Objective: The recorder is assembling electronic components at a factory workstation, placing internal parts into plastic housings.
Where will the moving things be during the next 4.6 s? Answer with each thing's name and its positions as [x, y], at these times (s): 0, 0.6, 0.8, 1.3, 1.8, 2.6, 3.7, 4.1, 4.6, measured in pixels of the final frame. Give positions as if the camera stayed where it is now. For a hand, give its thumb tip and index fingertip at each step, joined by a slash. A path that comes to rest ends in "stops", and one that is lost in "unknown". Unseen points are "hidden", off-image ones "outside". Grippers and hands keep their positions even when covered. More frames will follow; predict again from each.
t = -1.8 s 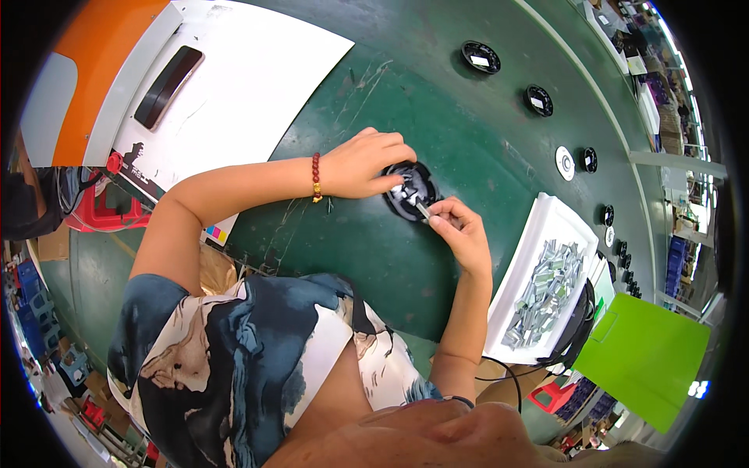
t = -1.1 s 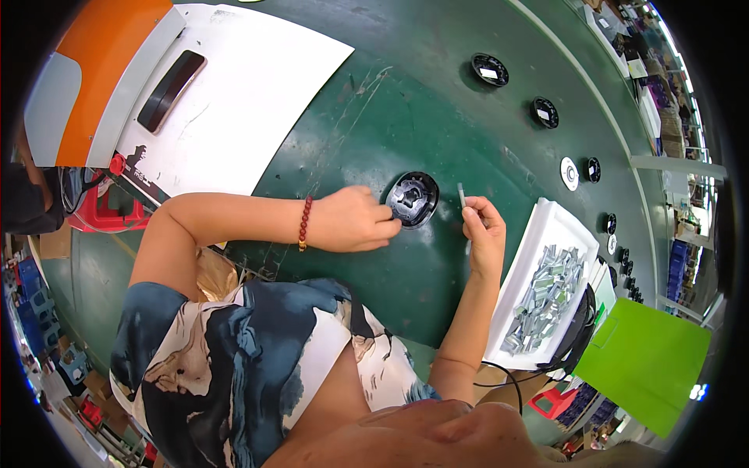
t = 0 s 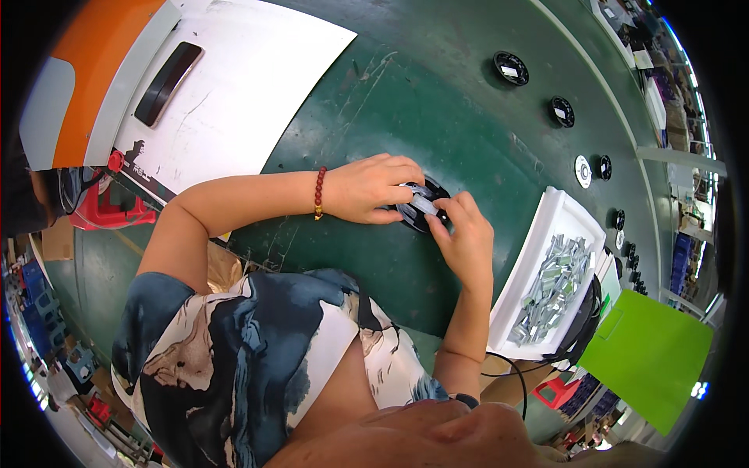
round black plastic housing: [423, 204] [423, 203] [427, 203] [424, 204] [428, 203] [462, 62] [488, 48] stops
round black plastic housing: hidden hidden hidden hidden hidden outside outside outside [406, 128]
small silver metal plate: [424, 205] [422, 203] [424, 204] [423, 204] [427, 204] [456, 63] [486, 51] stops
small silver metal plate: hidden hidden hidden hidden [491, 212] [489, 177] [491, 182] [489, 177] [485, 174]
left hand: [392, 217]/[400, 201] [394, 219]/[407, 205] [395, 220]/[408, 204] [393, 219]/[406, 204] [396, 217]/[430, 193] [448, 77]/[466, 35] outside [298, 10]/outside [406, 155]/[429, 147]
right hand: [431, 217]/[439, 206] [438, 216]/[442, 203] [451, 229]/[442, 213] [453, 236]/[438, 214] [492, 224]/[505, 211] [486, 189]/[494, 186] [489, 194]/[496, 193] [488, 188]/[495, 188] [484, 185]/[491, 185]

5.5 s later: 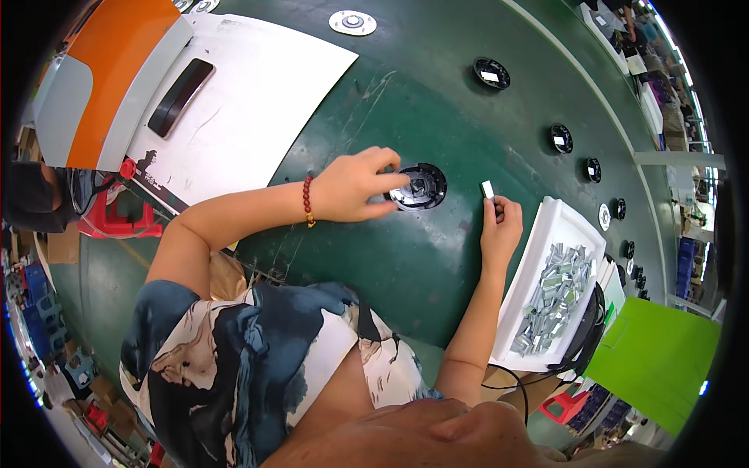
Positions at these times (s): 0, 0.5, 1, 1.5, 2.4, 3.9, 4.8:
round black plastic housing: [419, 187] [422, 203] [419, 208] [422, 206] [422, 207] [476, 64] [499, 84]
small silver metal plate: [488, 190] [436, 208] [419, 210] [421, 208] [421, 208] [471, 66] [498, 86]
left hand: [389, 202]/[397, 185] [393, 219]/[396, 202] [392, 225]/[395, 208] [391, 225]/[398, 207] [392, 227]/[409, 208] [478, 76]/[481, 45] outside
right hand: [487, 201]/[494, 201] [442, 223]/[452, 210] [429, 223]/[437, 208] [443, 225]/[445, 208] [443, 237]/[433, 217] [568, 260]/[572, 264] [498, 203]/[505, 203]

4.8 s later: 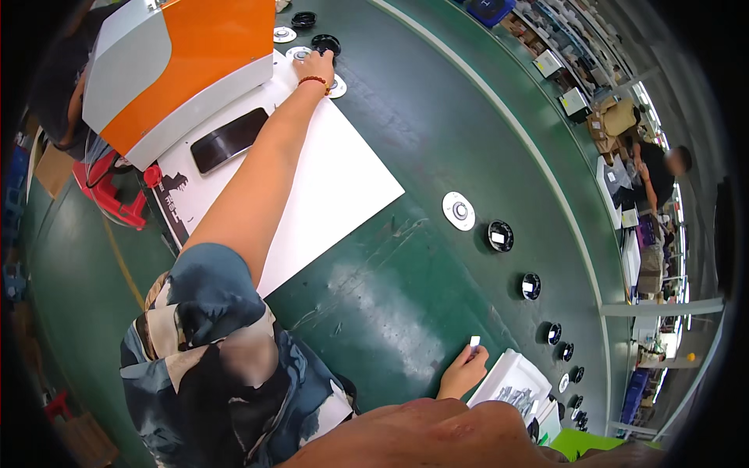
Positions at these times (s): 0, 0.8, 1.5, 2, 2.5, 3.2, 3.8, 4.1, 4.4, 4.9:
round black plastic housing: [325, 47] [413, 152] [389, 309] [409, 325] [394, 326] [395, 336] [380, 322] stops
small silver metal plate: [474, 343] [468, 339] [467, 332] [431, 337] [426, 344] [393, 336] [378, 322] stops
left hand: [320, 62]/[324, 56] [387, 159]/[391, 159] [372, 299]/[400, 273] [405, 298]/[430, 285] [376, 322]/[407, 304] [374, 343]/[390, 325] [352, 326]/[367, 321] stops
right hand: [468, 346]/[474, 346] [462, 342]/[469, 342] [463, 339]/[469, 337] [429, 344]/[430, 334] [423, 350]/[426, 342] [396, 346]/[405, 337] [405, 342]/[403, 329] [398, 349]/[387, 330] stops

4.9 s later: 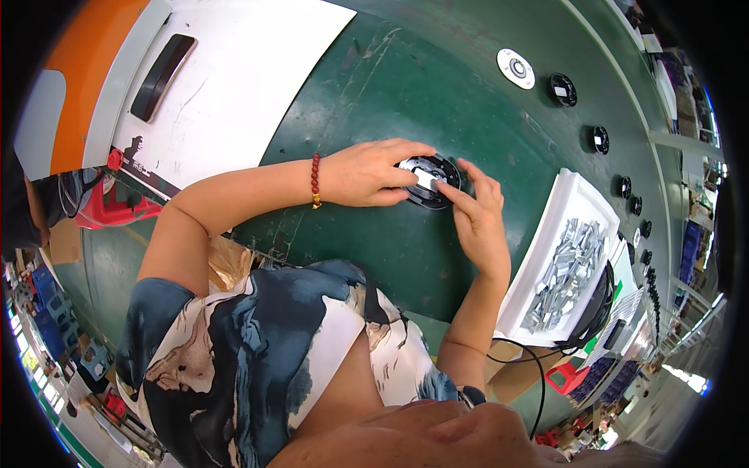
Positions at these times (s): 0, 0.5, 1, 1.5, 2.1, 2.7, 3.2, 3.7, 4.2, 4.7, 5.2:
round black plastic housing: [432, 181] [426, 179] [455, 115] [483, 19] [482, 20] hidden hidden hidden hidden hidden hidden
round black plastic housing: hidden outside outside outside outside outside outside outside [399, 99] [413, 153] [417, 176]
small silver metal plate: [428, 180] [440, 186] [471, 123] [491, 21] [527, 50] stops
small silver metal plate: hidden hidden hidden [604, 239] [538, 169] [552, 174] [531, 160] [517, 157] [519, 150] [519, 150] [447, 160]
left hand: [399, 195]/[412, 183] [396, 196]/[429, 162] [438, 131]/[466, 91] [473, 29]/outside outside outside outside outside [392, 121]/[395, 121] [396, 121]/[406, 111] [391, 166]/[406, 155]
right hand: [463, 205]/[445, 184] [588, 248]/[593, 251] [579, 245]/[587, 250] [594, 241]/[599, 238] [539, 171]/[535, 163] [555, 185]/[546, 174] [528, 167]/[533, 162] [516, 169]/[524, 163] [517, 160]/[524, 156] [516, 161]/[524, 157] [451, 175]/[459, 164]

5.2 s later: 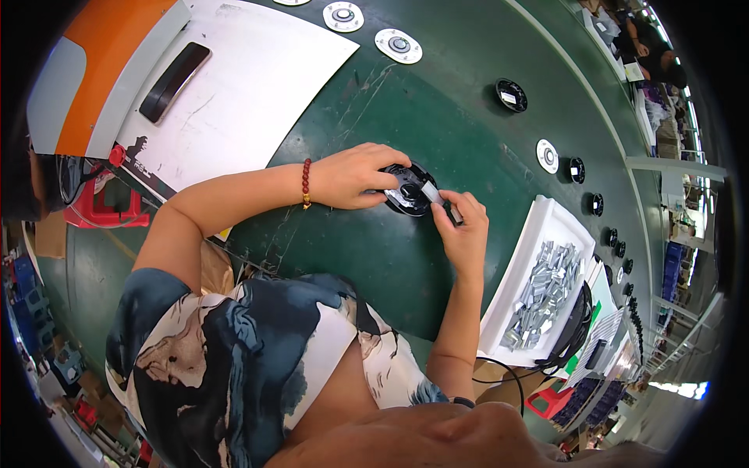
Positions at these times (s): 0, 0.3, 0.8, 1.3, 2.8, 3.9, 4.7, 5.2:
round black plastic housing: [410, 190] [415, 193] [412, 193] [411, 191] [407, 183] [439, 136] [464, 41] [464, 41]
small silver metal plate: [432, 193] [420, 198] [410, 194] [409, 192] [406, 185] [436, 138] [462, 44] [462, 44]
left hand: [381, 197]/[396, 186] [384, 205]/[392, 193] [381, 204]/[391, 194] [378, 203]/[386, 197] [374, 213]/[398, 185] [415, 156]/[452, 110] [418, 23]/outside outside
right hand: [435, 207]/[443, 197] [424, 212]/[431, 202] [416, 208]/[422, 197] [434, 215]/[434, 199] [535, 233]/[537, 216] [551, 263]/[555, 266] [552, 251]/[552, 261] [498, 199]/[496, 203]

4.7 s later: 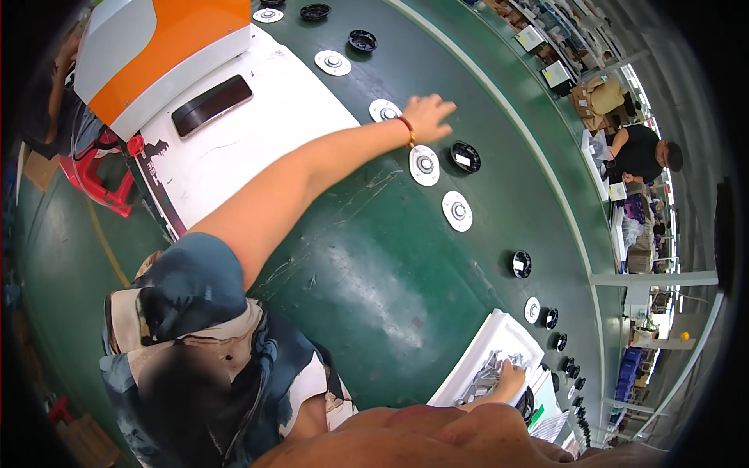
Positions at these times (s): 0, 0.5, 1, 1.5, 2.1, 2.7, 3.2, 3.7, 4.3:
round black plastic housing: [362, 41] [368, 39] [374, 46] [413, 120] [390, 272] [384, 289] [387, 289] stops
small silver metal plate: hidden [456, 307] [437, 307] [439, 300] [449, 289] [449, 291] [446, 290] [414, 296] [387, 294]
left hand: [444, 132]/[451, 106] [354, 49]/[361, 41] [360, 53]/[365, 51] [376, 118]/[379, 120] [378, 268]/[383, 268] [363, 283]/[374, 272] [397, 277]/[410, 274] [354, 295]/[365, 291] [356, 293]/[367, 289]
right hand: [506, 361]/[505, 370] [467, 313]/[464, 315] [434, 316]/[444, 313] [434, 309]/[444, 309] [445, 297]/[451, 299] [446, 299]/[451, 301] [444, 300]/[449, 302] [413, 309]/[421, 303] [391, 305]/[398, 295]

